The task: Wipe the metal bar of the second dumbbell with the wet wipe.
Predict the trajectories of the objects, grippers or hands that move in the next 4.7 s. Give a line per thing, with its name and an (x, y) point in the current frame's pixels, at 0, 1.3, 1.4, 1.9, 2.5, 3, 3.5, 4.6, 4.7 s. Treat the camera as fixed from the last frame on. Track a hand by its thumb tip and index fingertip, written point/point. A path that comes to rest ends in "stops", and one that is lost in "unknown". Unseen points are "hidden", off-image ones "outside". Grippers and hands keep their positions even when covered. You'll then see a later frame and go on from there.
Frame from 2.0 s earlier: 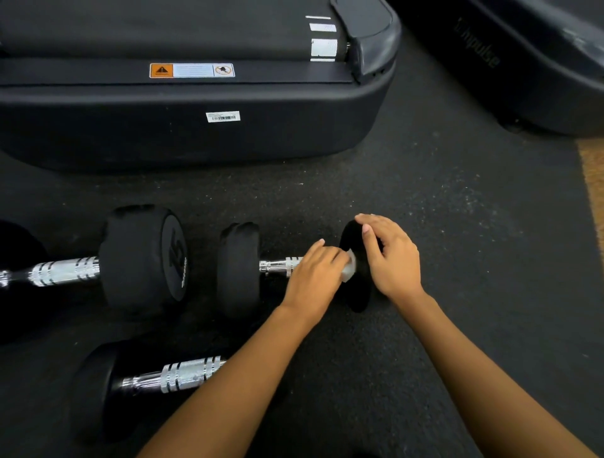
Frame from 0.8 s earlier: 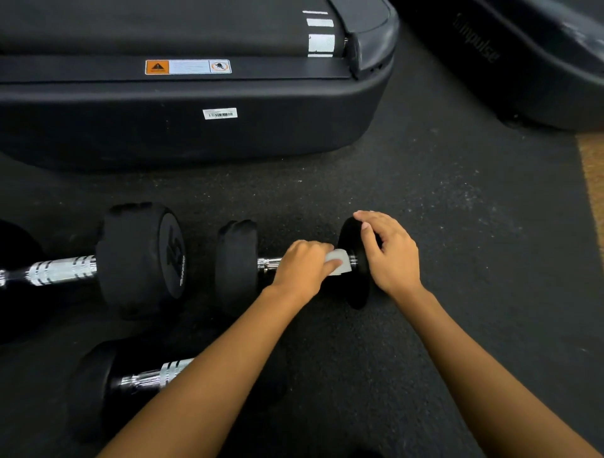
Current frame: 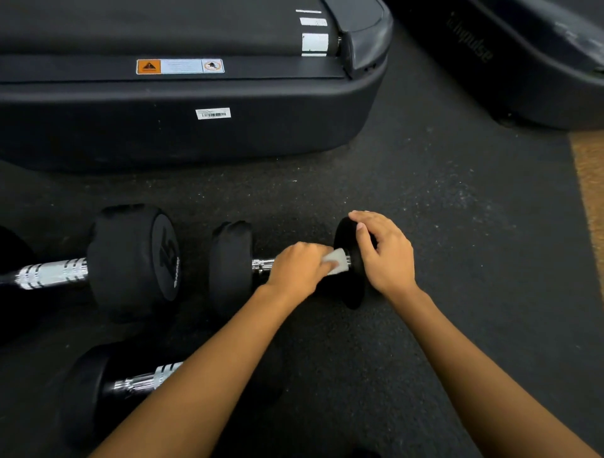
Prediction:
white wet wipe: (335, 261) (344, 265) (337, 264) (341, 265) (338, 255) (340, 252) (346, 252) (342, 265) (345, 265)
left hand: (335, 259)/(332, 248) (332, 282)/(339, 259) (326, 281)/(334, 261) (329, 280)/(335, 260) (330, 240)/(323, 248) (331, 245)/(324, 253) (339, 245)/(334, 254) (335, 271)/(337, 249) (335, 282)/(338, 261)

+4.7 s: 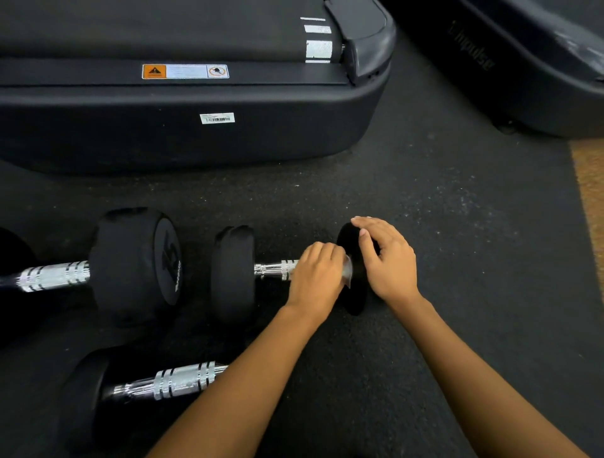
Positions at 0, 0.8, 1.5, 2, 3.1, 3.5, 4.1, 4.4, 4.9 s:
white wet wipe: (346, 271) (328, 269) (344, 259) (345, 256) (339, 274) (338, 267) (334, 262) (337, 271) (333, 278)
left hand: (337, 288)/(339, 267) (321, 274)/(321, 253) (339, 250)/(326, 259) (341, 252)/(335, 262) (326, 290)/(334, 270) (338, 262)/(331, 254) (327, 253)/(325, 251) (338, 272)/(339, 252) (322, 288)/(331, 269)

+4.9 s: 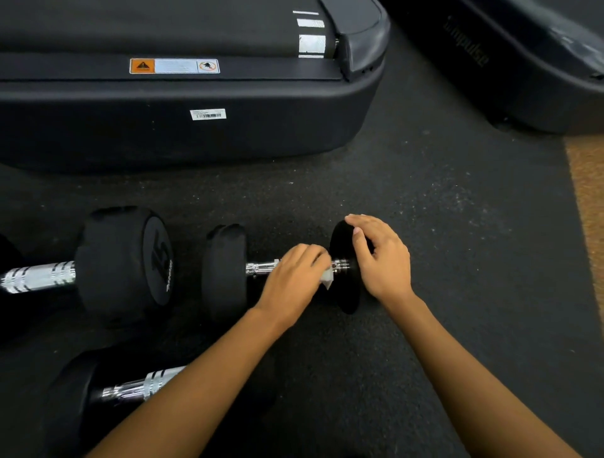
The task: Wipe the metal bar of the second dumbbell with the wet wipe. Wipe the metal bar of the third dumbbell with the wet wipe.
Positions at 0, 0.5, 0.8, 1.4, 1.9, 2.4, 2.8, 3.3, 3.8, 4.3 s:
white wet wipe: (327, 277) (327, 264) (340, 262) (335, 269) (318, 247) (174, 285) (83, 364) (127, 391) (121, 396) (148, 388)
left hand: (316, 286)/(325, 268) (322, 259)/(322, 249) (340, 251)/(330, 260) (336, 265)/(334, 249) (322, 255)/(320, 219) (185, 299)/(152, 226) (75, 376)/(72, 361) (56, 382)/(80, 359) (58, 380)/(92, 353) (65, 376)/(94, 350)
right hand: (358, 228)/(347, 218) (359, 229)/(347, 218) (358, 228)/(346, 218) (357, 228)/(346, 219) (354, 228)/(345, 220) (179, 268)/(172, 255) (93, 358)/(88, 324) (143, 380)/(119, 374) (124, 393)/(133, 370) (151, 383)/(161, 362)

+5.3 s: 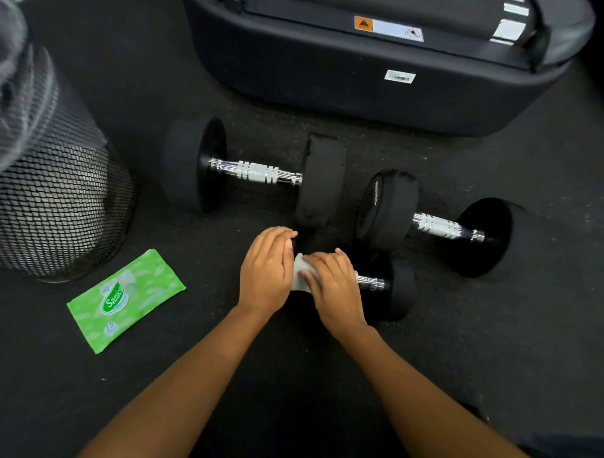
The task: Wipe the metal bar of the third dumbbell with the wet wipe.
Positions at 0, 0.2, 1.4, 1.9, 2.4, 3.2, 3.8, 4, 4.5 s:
right hand: (305, 269)/(305, 256) (301, 273)/(303, 255) (319, 270)/(315, 258) (314, 263)/(311, 268) (304, 259)/(303, 267) (305, 278)/(305, 264) (307, 266)/(308, 254) (313, 285)/(304, 259) (311, 278)/(305, 262)

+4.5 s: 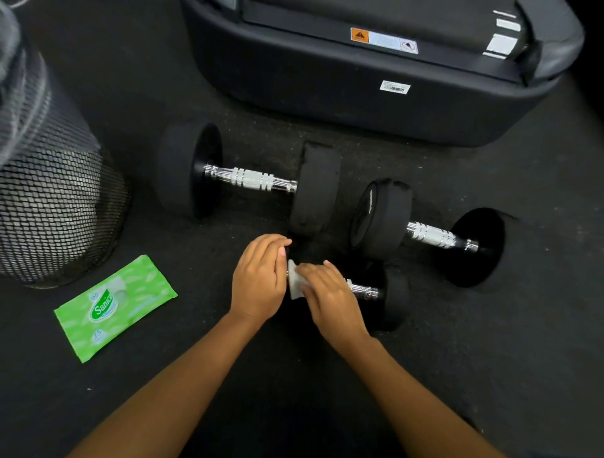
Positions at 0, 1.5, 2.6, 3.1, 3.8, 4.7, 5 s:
white wet wipe: (296, 280) (307, 281) (302, 281) (294, 273) (298, 275) (315, 282) (306, 280)
right hand: (305, 286)/(299, 269) (303, 289)/(305, 270) (302, 294)/(301, 271) (292, 272)/(292, 261) (288, 278)/(289, 263) (315, 296)/(312, 268) (304, 284)/(307, 259)

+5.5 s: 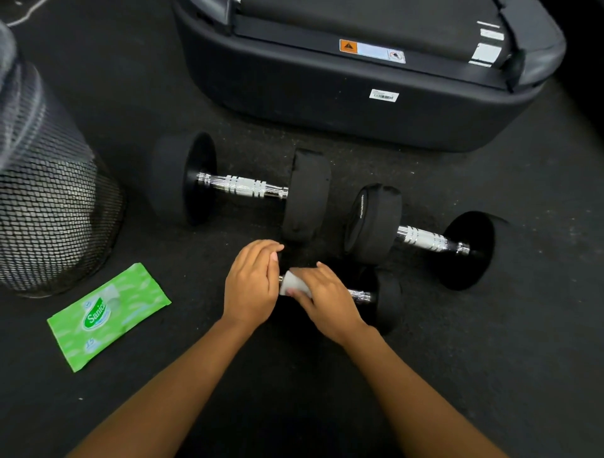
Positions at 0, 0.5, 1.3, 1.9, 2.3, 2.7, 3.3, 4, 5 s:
white wet wipe: (294, 283) (292, 283) (292, 284) (292, 286) (294, 285) (302, 286) (326, 294) (346, 295) (362, 295)
left hand: (270, 252)/(279, 247) (271, 253)/(279, 248) (271, 254)/(278, 248) (271, 253)/(279, 248) (271, 253)/(279, 248) (272, 254)/(279, 248) (318, 295)/(323, 280) (335, 307)/(342, 287) (359, 280)/(348, 282)
right hand: (292, 285)/(291, 262) (286, 285)/(285, 264) (284, 288)/(282, 266) (291, 294)/(287, 266) (293, 290)/(293, 267) (302, 296)/(298, 268) (323, 296)/(324, 281) (393, 278)/(379, 266) (392, 278)/(379, 264)

